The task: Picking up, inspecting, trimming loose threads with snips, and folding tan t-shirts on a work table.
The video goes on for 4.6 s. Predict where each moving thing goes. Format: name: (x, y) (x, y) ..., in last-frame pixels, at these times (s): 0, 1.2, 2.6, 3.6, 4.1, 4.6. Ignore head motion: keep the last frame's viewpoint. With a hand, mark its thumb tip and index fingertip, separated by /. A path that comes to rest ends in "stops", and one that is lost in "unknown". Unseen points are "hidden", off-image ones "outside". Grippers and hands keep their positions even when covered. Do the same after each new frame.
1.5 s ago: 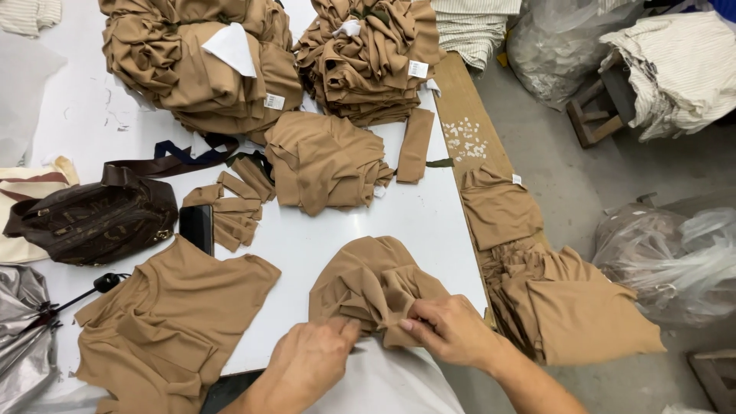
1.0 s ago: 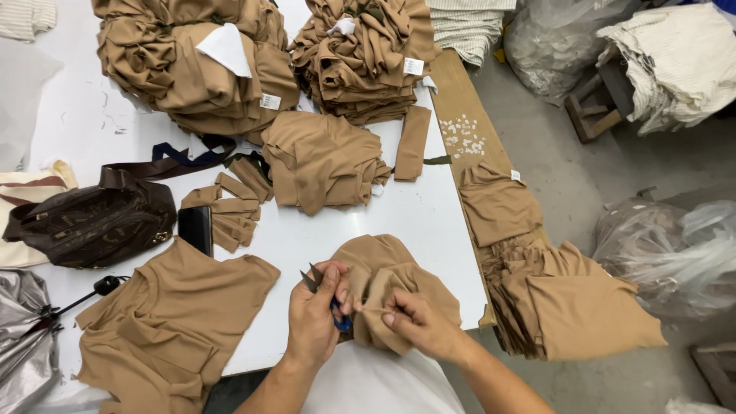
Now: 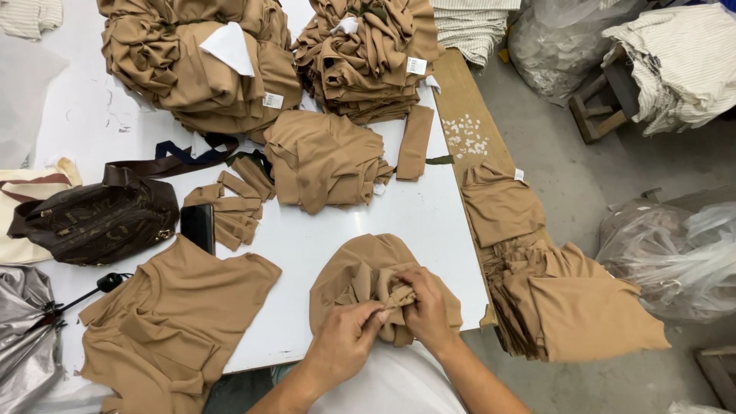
left hand: (385, 312)/(379, 327) (382, 303)/(377, 323) (359, 291)/(362, 311) (383, 310)/(384, 319) (394, 325)/(384, 342) (390, 327)/(380, 347)
right hand: (415, 297)/(398, 276) (416, 301)/(410, 302) (410, 304)/(410, 299) (437, 279)/(429, 276) (426, 290)/(427, 289) (438, 303)/(423, 287)

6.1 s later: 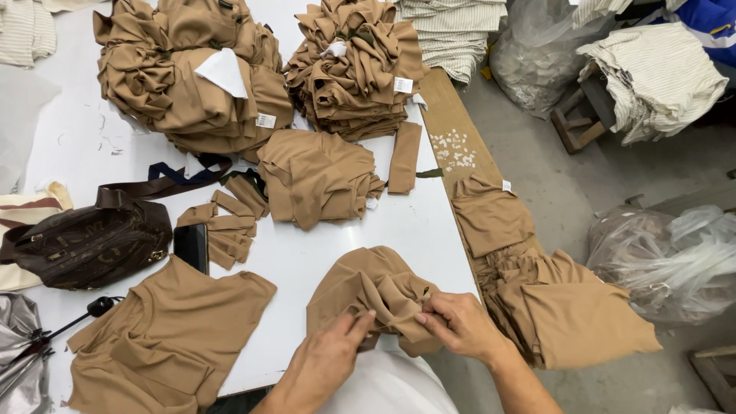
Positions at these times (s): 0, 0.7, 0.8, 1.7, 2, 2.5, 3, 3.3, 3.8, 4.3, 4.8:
left hand: (344, 340)/(370, 315) (323, 270)/(336, 274) (317, 271)/(330, 274) (398, 320)/(398, 326) (395, 315)/(398, 315) (399, 315)/(402, 311) (406, 318)/(406, 336) (408, 325)/(398, 346) (406, 332)/(394, 353) (412, 344)/(395, 363) (408, 337)/(390, 355)
right hand: (420, 315)/(431, 318) (386, 321)/(401, 328) (397, 312)/(414, 323) (415, 305)/(407, 292) (424, 304)/(428, 288) (417, 314)/(416, 309) (398, 336)/(397, 329) (408, 316)/(404, 305) (433, 311)/(425, 305) (428, 309)/(416, 304) (427, 325)/(407, 299)

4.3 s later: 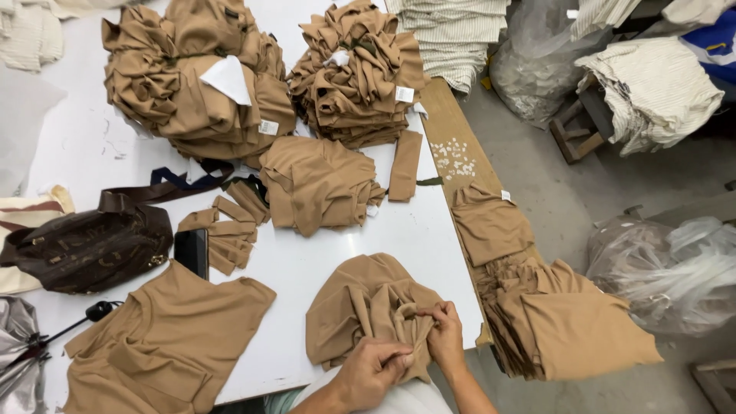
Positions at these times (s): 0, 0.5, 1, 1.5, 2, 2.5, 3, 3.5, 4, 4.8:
tan t-shirt: (373, 308) (376, 302) (385, 305) (387, 306) (382, 304) (382, 304) (390, 300) (372, 294) (382, 293) (382, 297)
blue-handled thread snips: hidden hidden (334, 323) (302, 314) (317, 317) (330, 320) (327, 295) hidden hidden hidden
left hand: (411, 351)/(394, 371) (407, 344)/(389, 362) (360, 310)/(370, 297) (316, 290)/(328, 289) (342, 344)/(368, 319) (310, 313)/(329, 296) (335, 271)/(347, 273) (378, 308)/(385, 289) (383, 313)/(389, 305) (388, 312)/(396, 301)
right hand: (427, 315)/(416, 310) (426, 331)/(407, 304) (403, 331)/(401, 336) (429, 328)/(436, 339) (439, 311)/(448, 322) (420, 317)/(419, 327) (400, 329)/(391, 329) (405, 302)/(394, 303) (410, 308)/(409, 306) (417, 317)/(416, 316)

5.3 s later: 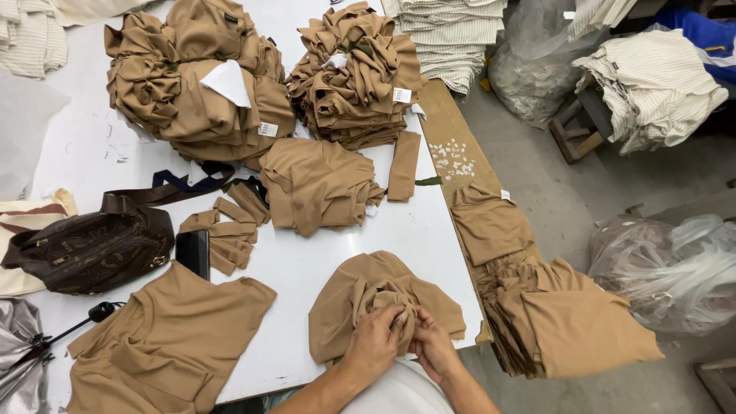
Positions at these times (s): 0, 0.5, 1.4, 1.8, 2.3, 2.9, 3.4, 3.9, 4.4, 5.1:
tan t-shirt: (382, 299) (380, 299) (375, 302) (374, 301) (370, 312) (382, 309) (383, 307) (395, 302) (392, 300) (385, 302)
blue-handled thread snips: hidden hidden hidden hidden hidden hidden hidden (327, 306) (369, 297) hidden
left hand: (403, 318)/(408, 312) (398, 317)/(405, 316) (404, 339)/(399, 353) (404, 328)/(403, 346) (409, 338)/(410, 357) (366, 314)/(381, 321) (348, 357)/(376, 339) (339, 302)/(345, 303) (391, 292)/(388, 284) (398, 288)/(397, 285)
right hand: (408, 323)/(404, 311) (408, 324)/(405, 317) (442, 316)/(438, 309) (434, 305)/(424, 297) (434, 312)/(423, 292) (400, 350)/(401, 342) (441, 313)/(442, 309) (454, 259)/(444, 263) (441, 268)/(429, 270) (432, 273)/(422, 276)

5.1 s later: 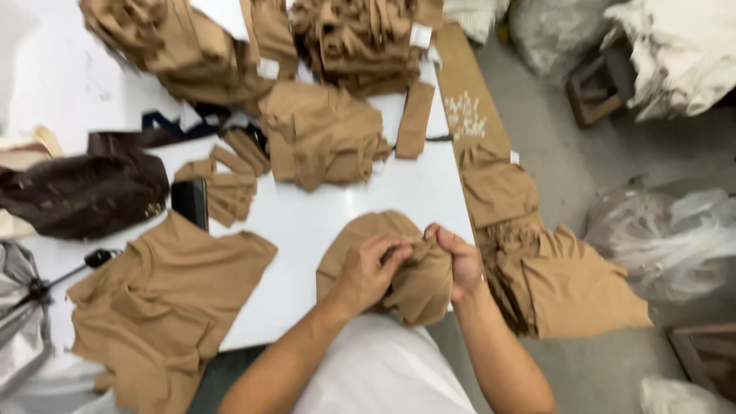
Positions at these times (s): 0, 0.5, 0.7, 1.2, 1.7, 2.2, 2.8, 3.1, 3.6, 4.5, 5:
blue-handled thread snips: hidden hidden hidden hidden (375, 263) (367, 256) (374, 258) (369, 255) (382, 268) (363, 261) (357, 250)
left hand: (408, 249)/(406, 245) (404, 254)/(410, 252) (404, 257)/(404, 255) (378, 245)/(373, 247) (401, 263)/(398, 252) (383, 252)/(383, 250) (390, 257)/(388, 259) (388, 253)/(385, 256) (401, 267)/(397, 256) (388, 252)/(383, 253) (376, 240)/(381, 245)
right hand: (440, 235)/(429, 237) (413, 273)/(409, 246) (405, 258)/(400, 249) (410, 253)/(412, 253) (406, 243)/(401, 240) (405, 246)/(401, 243) (401, 252)/(401, 250) (408, 251)/(406, 250) (432, 243)/(423, 242) (424, 248)/(416, 243) (415, 254)/(407, 248)

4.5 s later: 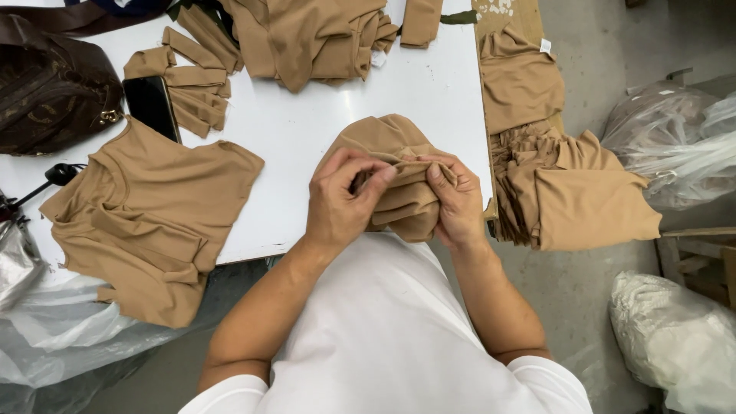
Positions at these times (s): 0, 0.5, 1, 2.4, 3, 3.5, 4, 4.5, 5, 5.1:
tan t-shirt: (389, 177) (394, 175) (425, 177) (428, 183) (419, 182) (415, 200) (407, 198) (410, 198) (413, 201) (405, 197)
blue-handled thread snips: (360, 181) (353, 166) (339, 194) (350, 183) (374, 201) (335, 186) (332, 193) (329, 201) (340, 185) (346, 181)
left hand: (390, 169)/(384, 170) (376, 154)/(382, 160) (364, 177)/(361, 185) (369, 180)/(366, 177) (393, 204)/(388, 200) (354, 193)/(351, 186) (324, 199)/(339, 190) (338, 158)/(346, 176) (347, 123)/(347, 149) (351, 113)/(347, 137)
right hand: (433, 162)/(425, 156) (422, 169)/(413, 162) (391, 204)/(394, 196) (404, 194)/(398, 192) (403, 206)/(397, 200) (402, 211)/(389, 200) (413, 206)/(408, 200) (366, 229)/(366, 231) (374, 215)/(382, 214) (382, 210)/(384, 207)

